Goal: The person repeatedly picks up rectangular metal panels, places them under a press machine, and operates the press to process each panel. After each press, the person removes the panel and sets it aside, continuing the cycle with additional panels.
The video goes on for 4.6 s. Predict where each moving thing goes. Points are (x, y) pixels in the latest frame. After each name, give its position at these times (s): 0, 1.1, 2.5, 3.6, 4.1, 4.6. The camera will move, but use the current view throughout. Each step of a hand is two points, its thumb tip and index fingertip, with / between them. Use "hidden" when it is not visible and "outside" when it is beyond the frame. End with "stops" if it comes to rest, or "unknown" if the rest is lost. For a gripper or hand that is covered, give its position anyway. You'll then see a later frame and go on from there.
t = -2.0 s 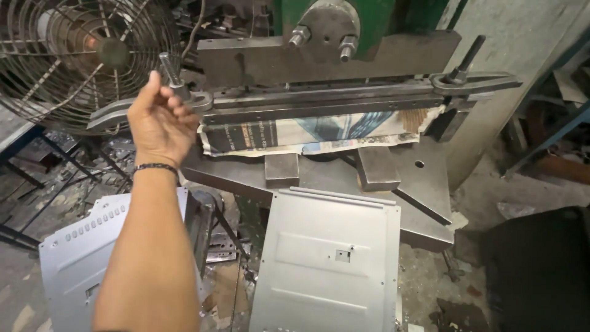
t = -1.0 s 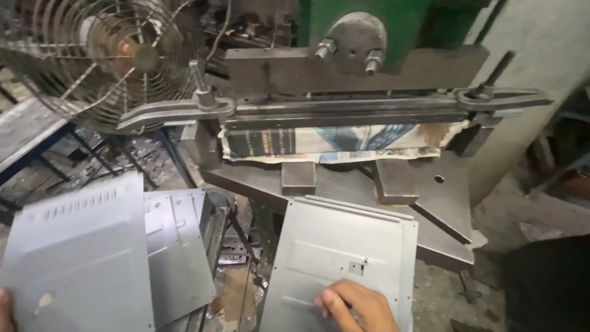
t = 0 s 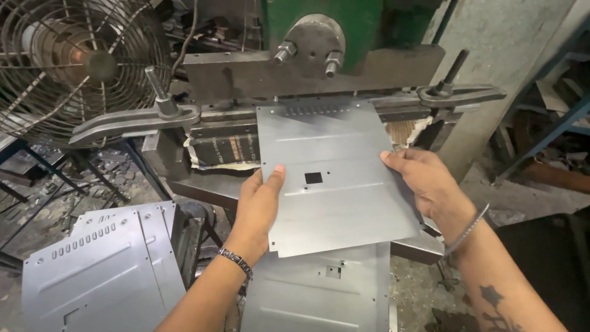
grey metal panel with vent slots: (334, 178) (257, 203) (336, 177) (333, 195) (316, 277) (316, 277)
grey metal panel with vent slots: (92, 281) (92, 281) (92, 281) (92, 281) (65, 298) (123, 271)
left hand: (279, 168)/(290, 166) (200, 230)/(197, 220) (269, 170)/(284, 171) (270, 198)/(273, 191) (102, 308)/(79, 290) unknown
right hand: (385, 154)/(383, 163) (368, 246)/(405, 189) (369, 153)/(368, 157) (381, 187)/(381, 185) (403, 224)/(398, 222) (358, 219)/(344, 225)

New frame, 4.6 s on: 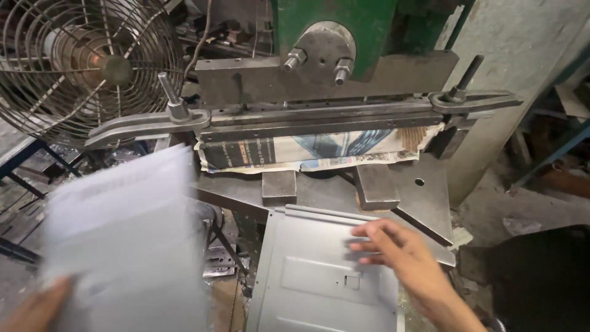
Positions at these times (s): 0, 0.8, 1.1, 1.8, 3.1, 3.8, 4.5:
grey metal panel with vent slots: (134, 274) (352, 181) (355, 182) (329, 259) (338, 175) (332, 209) (336, 294)
right hand: (374, 225)/(359, 231) (398, 164)/(396, 170) (398, 164)/(397, 171) (347, 215)/(346, 150) (390, 153)/(383, 163) (402, 196)/(404, 198) (376, 268)/(373, 278)

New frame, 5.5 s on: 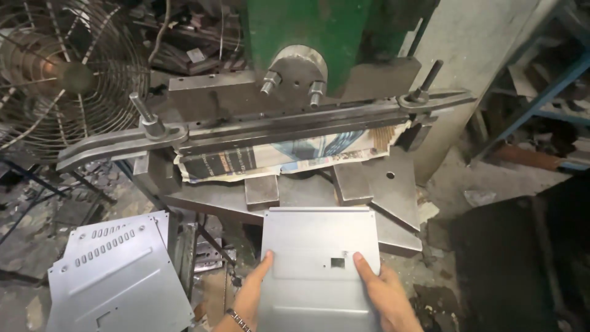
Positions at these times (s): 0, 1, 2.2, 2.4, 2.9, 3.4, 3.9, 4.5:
grey metal panel with vent slots: (319, 279) (339, 273) (317, 296) stops
grey metal panel with vent slots: (118, 288) (118, 288) outside (182, 272) (323, 187) (323, 187) (323, 184) (309, 246)
left hand: (271, 251)/(281, 256) (276, 244)/(272, 267) outside (111, 304)/(120, 280) (273, 170)/(278, 168) (274, 171)/(278, 171) (292, 211)/(289, 200) (257, 200)/(214, 165)
right hand: (357, 256)/(354, 258) (362, 256)/(356, 260) (376, 268)/(376, 266) (337, 250)/(319, 249) (364, 168)/(361, 174) (364, 169)/(363, 174) (367, 166)/(383, 152) (340, 210)/(339, 210)

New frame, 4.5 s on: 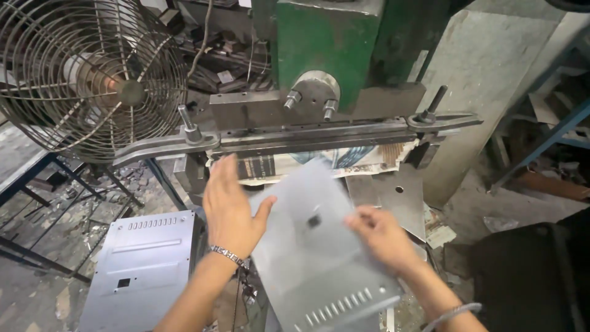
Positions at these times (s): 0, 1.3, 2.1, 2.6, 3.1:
grey metal panel with vent slots: (318, 249) (336, 194) (317, 275) stops
left hand: (275, 204)/(240, 171) (286, 185)/(291, 187) unknown
right hand: (349, 219)/(348, 220) (378, 170)/(374, 172) (379, 285)/(386, 279) (366, 304)/(369, 299) (367, 300)/(370, 296)

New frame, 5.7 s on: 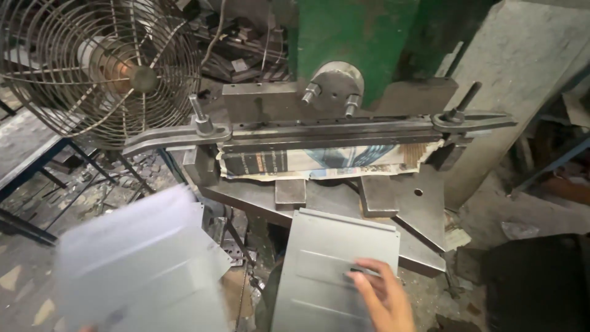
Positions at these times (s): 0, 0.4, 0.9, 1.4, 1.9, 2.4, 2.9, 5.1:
grey metal panel with vent slots: (143, 277) (348, 192) (355, 193) (354, 195) (331, 245) (349, 199) (353, 193) (342, 288)
grey metal panel with vent slots: (214, 254) (214, 254) (214, 254) (214, 254) (214, 254) (214, 254) (214, 254) (271, 245)
left hand: (117, 316)/(123, 296) (306, 196)/(310, 193) (317, 193)/(320, 193) (318, 195)/(320, 194) (296, 255)/(292, 242) (295, 194)/(297, 194) (301, 182)/(310, 180) (235, 263)/(240, 252)
right hand: (363, 274)/(365, 260) (388, 193)/(385, 197) (395, 188)/(393, 193) (397, 189)/(394, 192) (364, 237)/(359, 181) (393, 180)/(382, 184) (395, 167)/(388, 170) (379, 251)/(378, 246)

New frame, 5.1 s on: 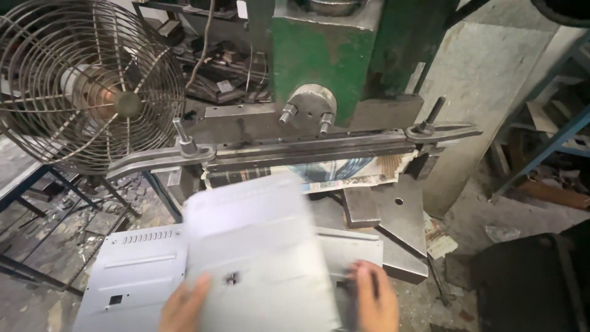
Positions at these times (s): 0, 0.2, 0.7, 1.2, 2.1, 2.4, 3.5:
grey metal panel with vent slots: (258, 267) (318, 224) (336, 212) (335, 213) (332, 212) (334, 209) (333, 221)
left hand: (219, 289)/(225, 277) (273, 224)/(278, 220) (293, 206)/(299, 208) (298, 222)/(302, 219) (285, 204)/(288, 199) (286, 195)/(282, 193) (282, 224)/(280, 212)
right hand: (363, 269)/(362, 264) (371, 223)/(359, 230) (380, 205)/(376, 213) (382, 205)/(396, 198) (370, 191)/(365, 193) (368, 186)/(365, 187) (380, 218)/(379, 215)

